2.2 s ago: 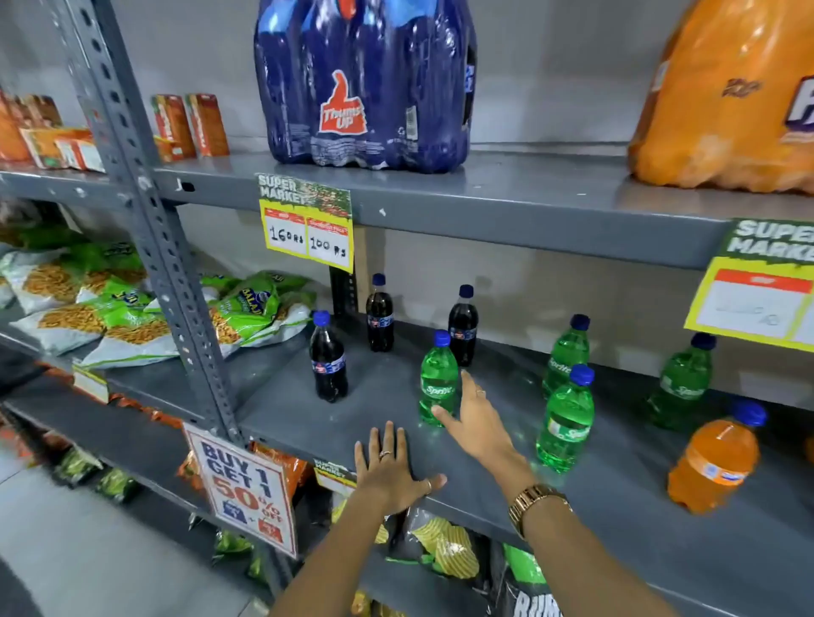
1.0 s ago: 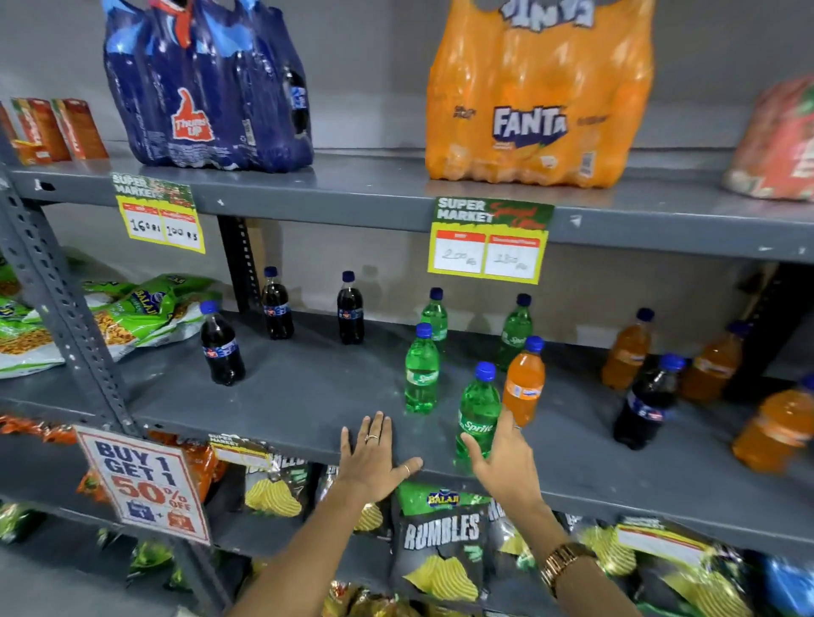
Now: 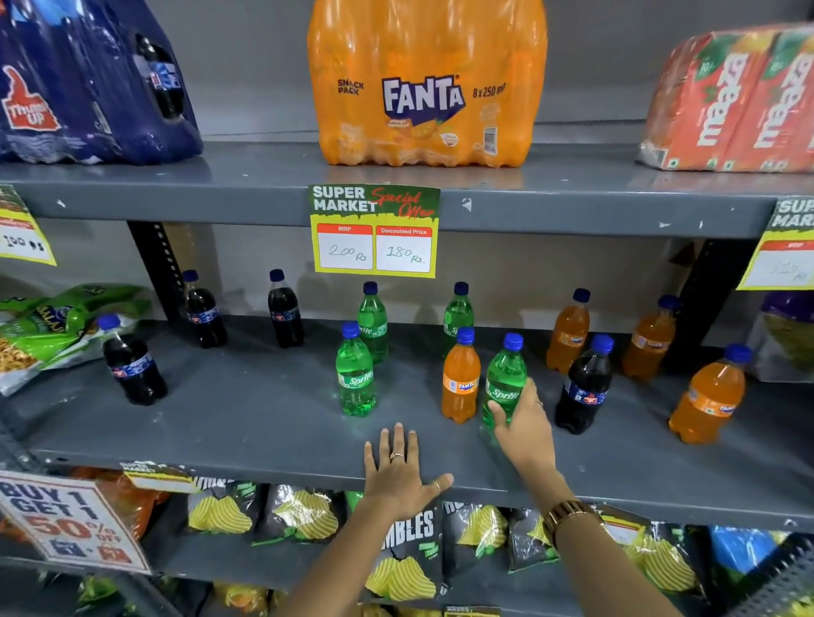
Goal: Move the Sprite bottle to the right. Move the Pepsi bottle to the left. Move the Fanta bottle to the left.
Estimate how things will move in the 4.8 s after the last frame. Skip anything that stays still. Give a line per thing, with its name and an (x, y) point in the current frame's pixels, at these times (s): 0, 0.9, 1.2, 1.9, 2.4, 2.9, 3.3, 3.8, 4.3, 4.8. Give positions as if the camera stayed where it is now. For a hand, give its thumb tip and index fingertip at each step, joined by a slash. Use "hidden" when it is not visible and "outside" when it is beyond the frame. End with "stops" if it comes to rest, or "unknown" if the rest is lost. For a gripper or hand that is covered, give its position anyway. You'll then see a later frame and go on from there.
dark Pepsi bottle: (584, 388) (584, 382) (546, 407) (383, 416) (280, 389) (245, 364) (243, 367) stops
orange Fanta bottle: (460, 378) (460, 378) (460, 378) (460, 378) (460, 378) (460, 378) (460, 378) (460, 378) (453, 369) (485, 413)
left hand: (447, 472)/(409, 426) (447, 472)/(409, 427) (444, 472)/(410, 427) (303, 453)/(279, 420) (242, 461)/(207, 407) (236, 457)/(202, 406) (239, 459)/(203, 407) (289, 456)/(256, 423) (363, 467)/(327, 434) (450, 475)/(413, 435)
right hand: (493, 407)/(516, 387) (556, 410)/(598, 392) (518, 435)/(553, 423) (353, 443)/(390, 429) (256, 416)/(296, 407) (223, 389)/(264, 380) (218, 401)/(275, 373) (337, 363)/(342, 372) (440, 383)/(466, 331) (473, 417)/(507, 361)

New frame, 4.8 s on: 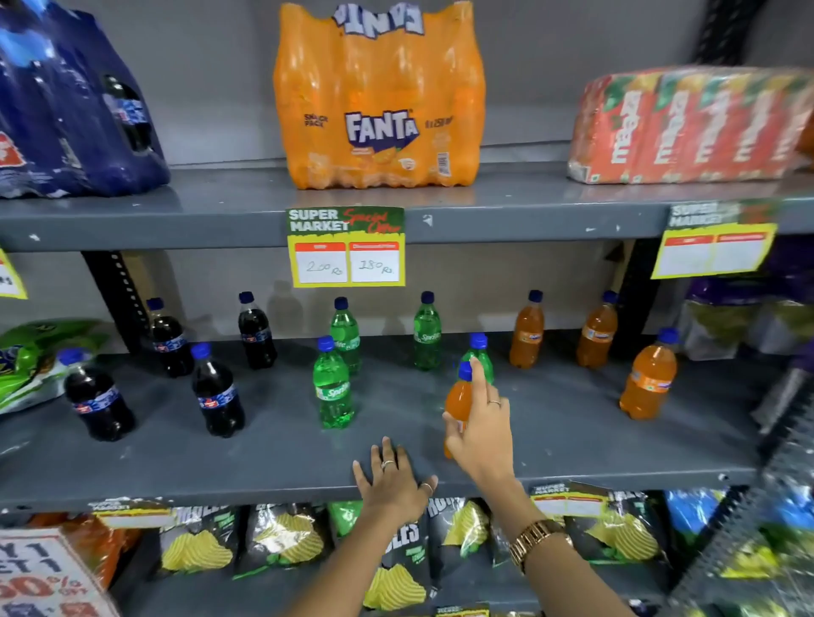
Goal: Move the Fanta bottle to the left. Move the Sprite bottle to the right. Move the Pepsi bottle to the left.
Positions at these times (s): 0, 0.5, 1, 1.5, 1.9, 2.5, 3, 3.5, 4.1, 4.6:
green Sprite bottle: (481, 369) (481, 369) (481, 369) (481, 369) (475, 383) (435, 379) stops
orange Fanta bottle: (460, 410) (527, 399) (551, 374) (554, 370) (555, 374) (555, 374) (555, 374) (555, 374) (557, 377) (558, 389)
left hand: (432, 472)/(395, 440) (470, 464)/(437, 427) (474, 465)/(445, 423) (474, 463)/(438, 421) (453, 476)/(403, 430) (444, 480)/(395, 434) (443, 478)/(398, 434) (450, 477)/(416, 436) (450, 476)/(416, 435) (355, 480)/(321, 438)
right hand: (449, 414)/(476, 359) (524, 399)/(551, 346) (549, 378)/(574, 328) (535, 373)/(558, 345) (468, 418)/(479, 382) (424, 414)/(440, 391) (456, 423)/(471, 399) (531, 404)/(566, 393) (537, 407)/(579, 396) (416, 411)/(413, 406)

